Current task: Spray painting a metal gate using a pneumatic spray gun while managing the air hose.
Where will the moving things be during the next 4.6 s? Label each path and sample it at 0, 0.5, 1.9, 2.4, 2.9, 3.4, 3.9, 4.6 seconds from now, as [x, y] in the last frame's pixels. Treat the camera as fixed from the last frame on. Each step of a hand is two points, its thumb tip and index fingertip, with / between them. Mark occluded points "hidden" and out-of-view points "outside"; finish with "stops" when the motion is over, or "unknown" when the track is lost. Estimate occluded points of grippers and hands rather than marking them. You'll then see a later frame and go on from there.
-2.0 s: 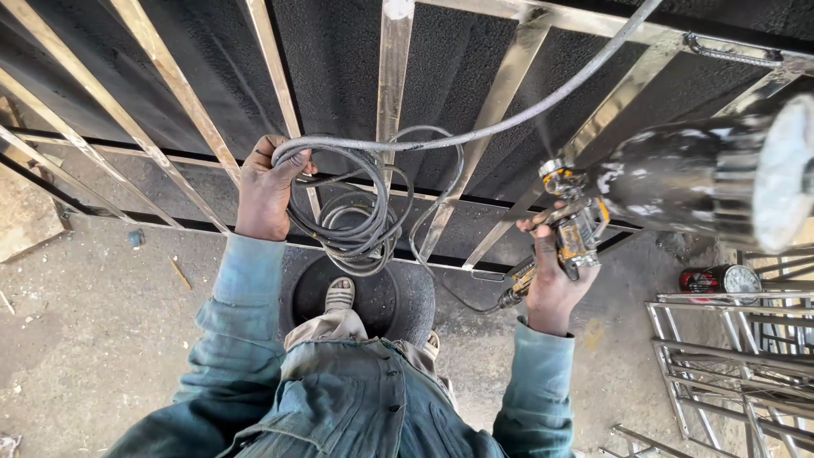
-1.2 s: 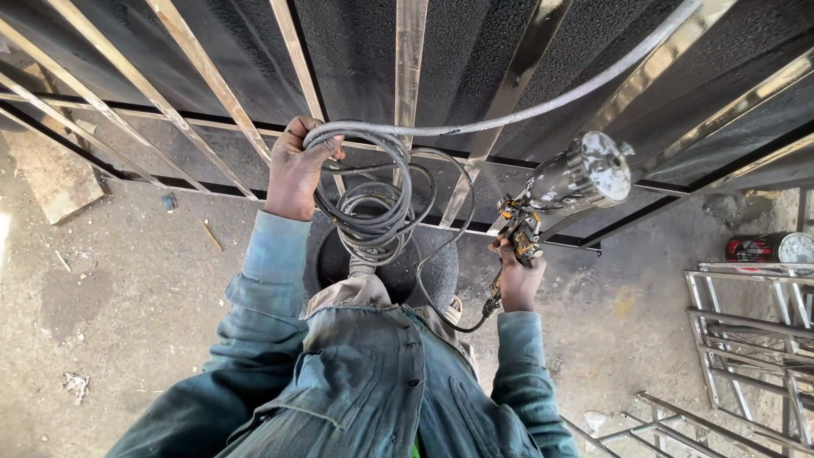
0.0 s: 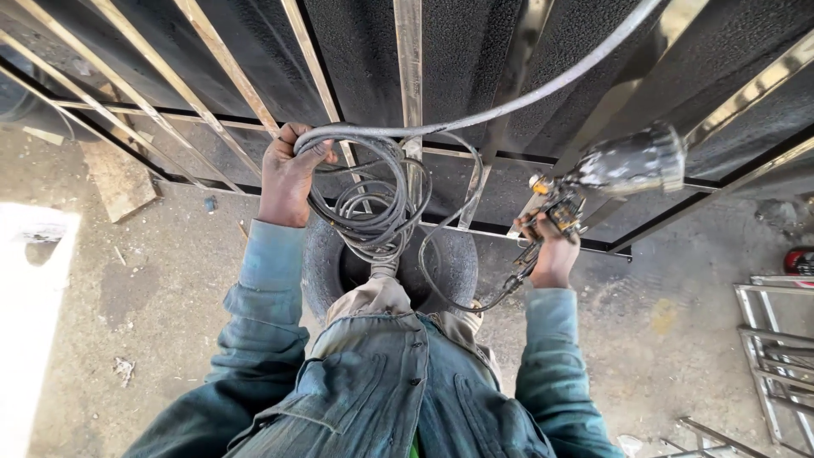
spray gun with paint cup: [588, 181] [687, 127] [442, 114] [433, 71] [423, 117] [430, 157] [425, 128] [438, 158]
coiled gray air hose: [361, 191] [378, 246] [325, 224] [310, 207] [300, 204] [318, 218] [318, 211] [313, 222]
left hand: [330, 137]/[319, 139] [327, 201]/[316, 204] [256, 175]/[249, 176] [239, 161]/[231, 160] [245, 155]/[232, 154] [291, 173]/[275, 168] [286, 170]/[271, 164] [283, 175]/[268, 172]
right hand: [539, 213]/[541, 210] [610, 175]/[613, 165] [502, 172]/[510, 130] [483, 155]/[500, 99] [460, 198]/[477, 148] [450, 218]/[465, 183] [460, 202]/[477, 152] [473, 226]/[485, 181]

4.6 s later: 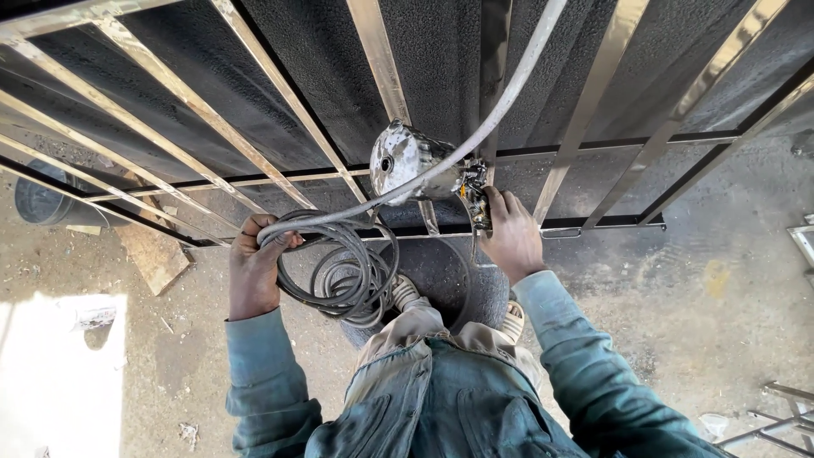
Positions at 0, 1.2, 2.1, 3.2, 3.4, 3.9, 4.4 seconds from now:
spray gun with paint cup: [439, 174] outside outside outside outside outside outside
coiled gray air hose: [331, 265] [332, 243] [310, 203] [344, 203] [328, 200] [273, 206] [276, 211]
left hand: [294, 227]/[280, 226] [270, 210]/[265, 213] [239, 164]/[240, 171] [270, 150]/[274, 155] [250, 147]/[253, 155] [193, 167]/[192, 164] [199, 172]/[195, 169]
right hand: [489, 233]/[490, 187] [566, 111]/[572, 107] [575, 88]/[582, 72] outside outside outside outside

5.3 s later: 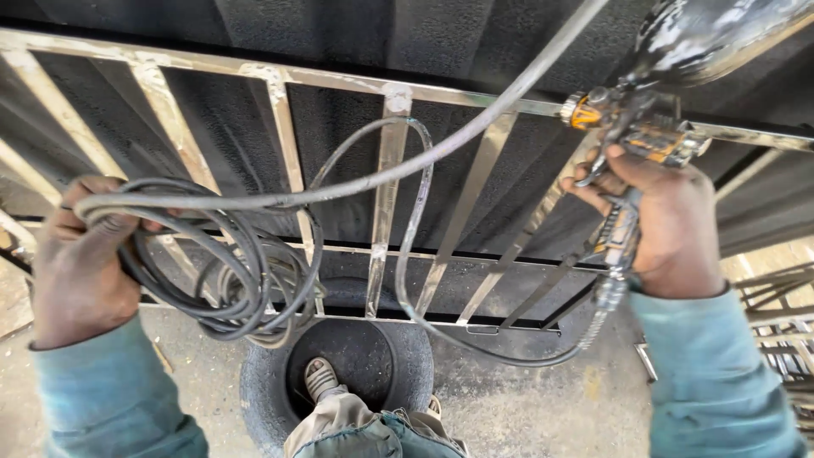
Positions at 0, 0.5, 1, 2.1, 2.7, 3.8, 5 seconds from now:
spray gun with paint cup: [655, 95] [517, 101] [558, 168] [593, 157] [426, 68] [454, 184] [351, 149]
coiled gray air hose: [216, 257] [118, 192] [92, 162] [115, 178] [69, 169] [95, 176] [76, 182]
left hand: [131, 207]/[122, 201] [19, 104]/[4, 116] [7, 83]/[12, 92] [23, 96]/[30, 97] outside [14, 96]/outside outside
right hand: [613, 153]/[607, 138] [462, 176]/[465, 166] [484, 197]/[502, 187] [516, 205]/[524, 194] [381, 148]/[387, 137] [379, 217]/[392, 206] [294, 207]/[302, 189]

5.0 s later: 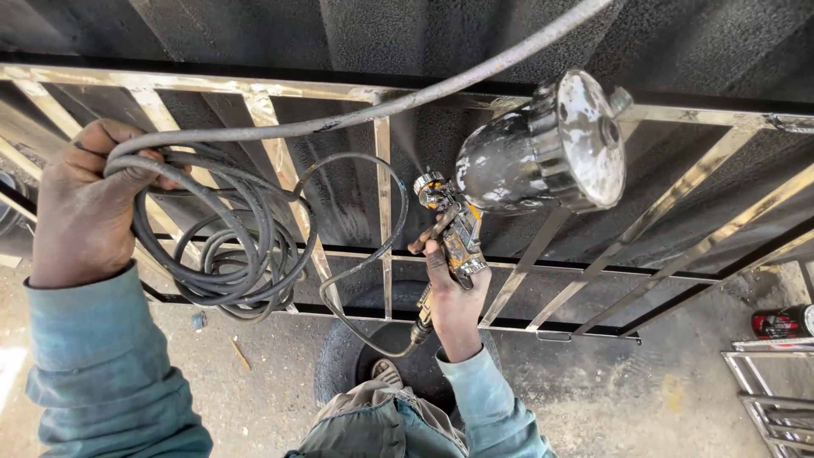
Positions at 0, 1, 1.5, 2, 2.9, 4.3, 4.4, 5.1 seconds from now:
spray gun with paint cup: [490, 181] [605, 207] [540, 282] [509, 306] [517, 294] [552, 294] [544, 303] [579, 256]
coiled gray air hose: [226, 226] [216, 265] [260, 278] [281, 288] [299, 283] [318, 279] [319, 281] [308, 277]
left hand: [159, 160]/[154, 157] [168, 206]/[151, 197] [236, 224]/[223, 218] [261, 237]/[248, 233] [282, 236]/[274, 230] [303, 233]/[295, 228] [306, 236]/[298, 230] [294, 231]/[286, 225]
right hand: [430, 243]/[435, 223] [516, 251]/[522, 244] [477, 300]/[480, 299] [462, 322]/[459, 324] [460, 320]/[470, 322] [502, 313]/[507, 302] [496, 319]/[498, 311] [515, 280]/[522, 269]

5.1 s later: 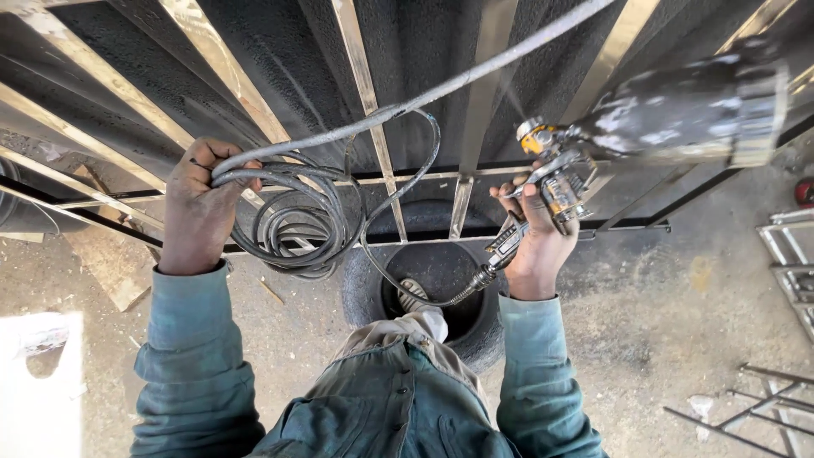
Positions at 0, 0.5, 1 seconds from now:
spray gun with paint cup: [608, 140] [529, 180] [655, 144]
coiled gray air hose: [290, 214] [262, 221] [264, 209]
left hand: [259, 164]/[249, 158] [228, 182]/[214, 167] [223, 180]/[206, 162]
right hand: [529, 183]/[537, 168] [481, 218]/[485, 211] [536, 185]/[561, 157]

